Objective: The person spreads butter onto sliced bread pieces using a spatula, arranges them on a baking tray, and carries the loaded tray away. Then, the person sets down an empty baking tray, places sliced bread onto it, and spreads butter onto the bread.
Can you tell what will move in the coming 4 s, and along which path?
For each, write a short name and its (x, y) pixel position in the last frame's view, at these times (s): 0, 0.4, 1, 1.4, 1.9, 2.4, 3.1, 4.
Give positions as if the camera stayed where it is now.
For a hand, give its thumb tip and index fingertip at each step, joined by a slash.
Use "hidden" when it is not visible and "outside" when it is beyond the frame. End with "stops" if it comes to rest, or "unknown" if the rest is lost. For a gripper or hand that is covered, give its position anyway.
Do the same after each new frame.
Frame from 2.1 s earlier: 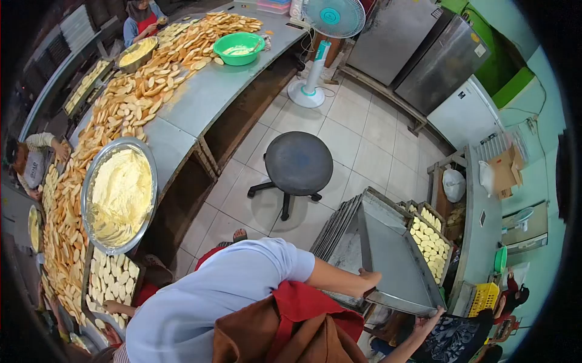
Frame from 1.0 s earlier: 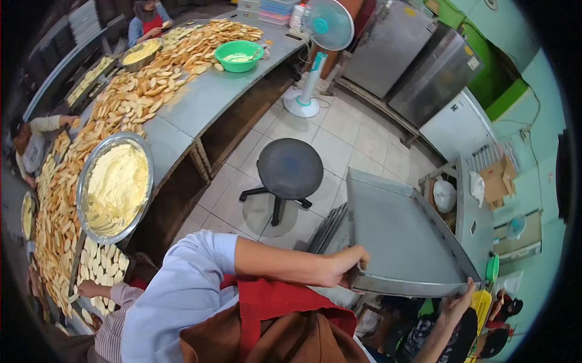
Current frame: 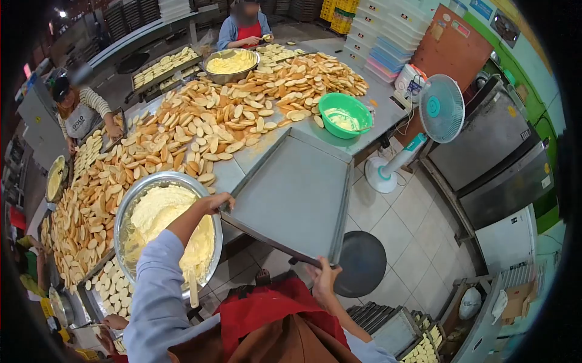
metal baking tray: (293, 195) (290, 180) (285, 170) stops
left hand: (232, 202)/(231, 205) (242, 151)/(238, 144) (245, 188)/(246, 184) (238, 157)/(243, 156) (225, 164)/(230, 164) (281, 149)/(282, 154) (277, 176)/(278, 183) (265, 221)/(263, 231)
right hand: (321, 257)/(331, 260) (291, 237)/(287, 238) (272, 215)/(269, 221) (294, 183)/(285, 187) (297, 139)/(291, 146) (329, 69)/(333, 70) (261, 86)/(261, 84) (308, 63)/(315, 58)

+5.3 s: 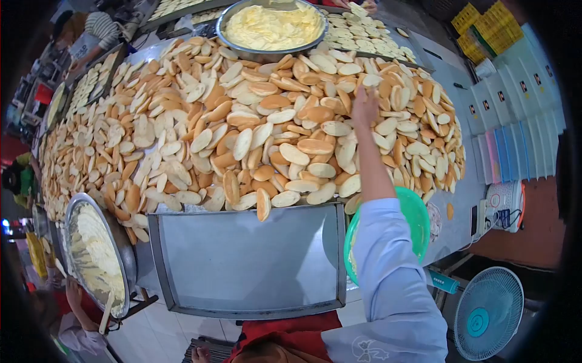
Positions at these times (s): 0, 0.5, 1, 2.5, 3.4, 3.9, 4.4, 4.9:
bunch of bread slices: hidden (261, 152) (261, 152) (268, 138) (230, 149) (231, 136) (230, 145) (205, 158)
left hand: (200, 343)/(196, 341) (195, 346)/(193, 342) (241, 252)/(238, 230) (261, 126)/(255, 109) (144, 186)/(147, 172) (173, 130)/(167, 120) (198, 125)/(207, 115) (170, 158)/(182, 138)
right hand: (355, 87)/(369, 88) (326, 130)/(338, 123) (314, 159)/(323, 148) (277, 121)/(279, 109) (258, 97)/(270, 85) (269, 85)/(268, 83) (227, 118)/(227, 106) (190, 150)/(190, 130)

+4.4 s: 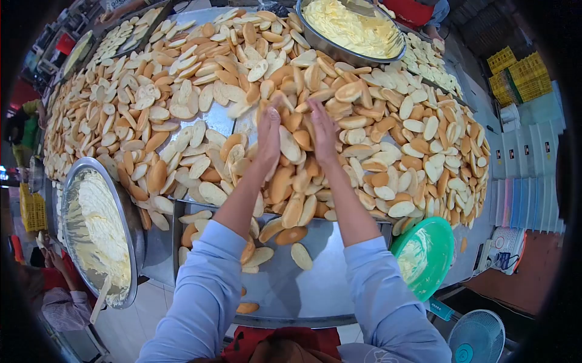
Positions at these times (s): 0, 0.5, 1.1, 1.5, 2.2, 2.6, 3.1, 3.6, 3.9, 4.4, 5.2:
bunch of bread slices: (295, 141) (274, 151) (238, 260) (233, 270) (233, 274) (230, 269) stops
left hand: (275, 110)/(281, 101) (255, 146)/(266, 122) (186, 280)/(200, 255) (229, 254)/(229, 243) (186, 278)/(200, 263) (161, 285)/(174, 268) (203, 339)/(198, 336) (242, 335)/(236, 328) (233, 330)/(227, 324) (227, 326)/(221, 320) (218, 312)/(215, 307)
right hand: (315, 113)/(311, 98) (285, 142)/(283, 116) (291, 258)/(293, 241) (263, 265)/(262, 253) (283, 220)/(290, 223) (247, 201)/(254, 197) (328, 301)/(306, 308) (382, 324)/(376, 325) (361, 316)/(356, 317) (351, 321)/(347, 321) (335, 324)/(333, 321)

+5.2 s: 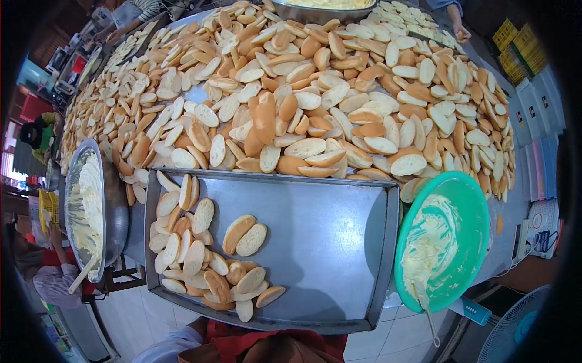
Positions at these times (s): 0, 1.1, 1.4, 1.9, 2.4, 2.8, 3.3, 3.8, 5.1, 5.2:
white wiping cloth: hidden hidden (477, 275) (477, 275) (477, 275) (486, 242) (410, 326) (396, 331) (469, 264) (469, 264)
left hand: (209, 311)/(208, 306) (144, 316)/(131, 313) outside outside/(386, 357) (369, 345)/(380, 333) (380, 354)/(381, 346) (400, 340)/(398, 336) (388, 347)/(387, 341) (233, 319)/(246, 289) (242, 322)/(250, 291)
right hand: (345, 334)/(344, 331) (359, 323)/(363, 320) (376, 328)/(376, 320) (390, 355)/(396, 347) outside/(413, 351) (475, 259)/(489, 253) (422, 350)/(427, 346) (407, 361)/(396, 354) (494, 229)/(502, 222) (494, 228)/(501, 225)

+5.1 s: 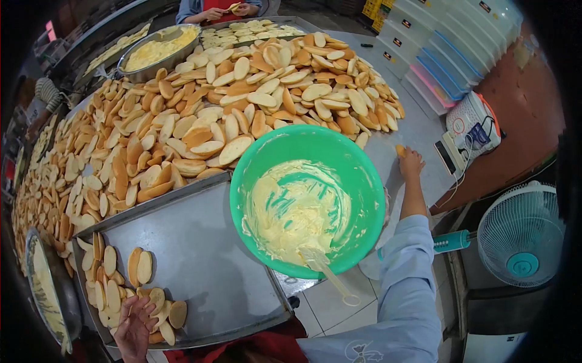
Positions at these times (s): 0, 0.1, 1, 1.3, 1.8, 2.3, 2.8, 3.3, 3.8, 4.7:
clear plastic spatula: (327, 272) (327, 272) (327, 272) (327, 272) (320, 270) (344, 233) (350, 233) (321, 171) (283, 171) (337, 227)
left hand: (124, 319)/(132, 296) (129, 319)/(134, 296) (112, 352)/(114, 326) outside/(104, 340) (105, 356)/(105, 335) (154, 329)/(164, 316) (256, 267)/(244, 244) (261, 259)/(235, 222) (260, 257)/(233, 220) (245, 244)/(238, 224)
right hand: (401, 159)/(407, 148) (399, 158)/(406, 152) (377, 218)/(378, 207) (371, 299)/(366, 283) (339, 290)/(336, 285) (374, 270)/(375, 265) (375, 267)/(372, 256) (342, 161)/(348, 164) (293, 166)/(289, 165) (374, 262)/(370, 253)

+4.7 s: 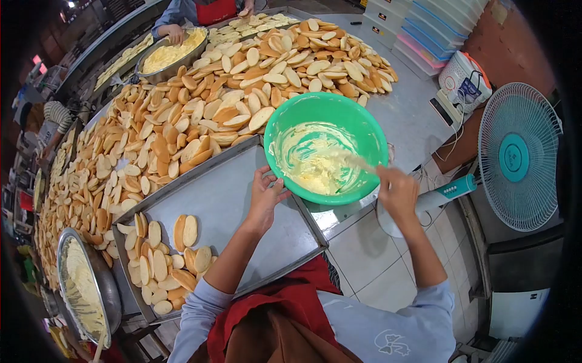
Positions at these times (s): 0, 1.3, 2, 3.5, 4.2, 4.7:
clear plastic spatula: (350, 159) (339, 137) (337, 179) (311, 169) (352, 162) (341, 156)
single oval bread slice: (225, 265) (225, 265) (225, 265) (225, 265) (225, 265) (217, 252)
left hand: (282, 179)/(274, 167) (285, 182)/(275, 165) (271, 166)/(266, 155) (145, 271)/(142, 263) (181, 272)/(176, 266) (217, 263)/(210, 255)
right hand: (384, 180)/(379, 172) (364, 132)/(362, 133) (362, 200)/(360, 190) (325, 173)/(325, 175) (367, 197)/(365, 187) (360, 172)/(359, 169)

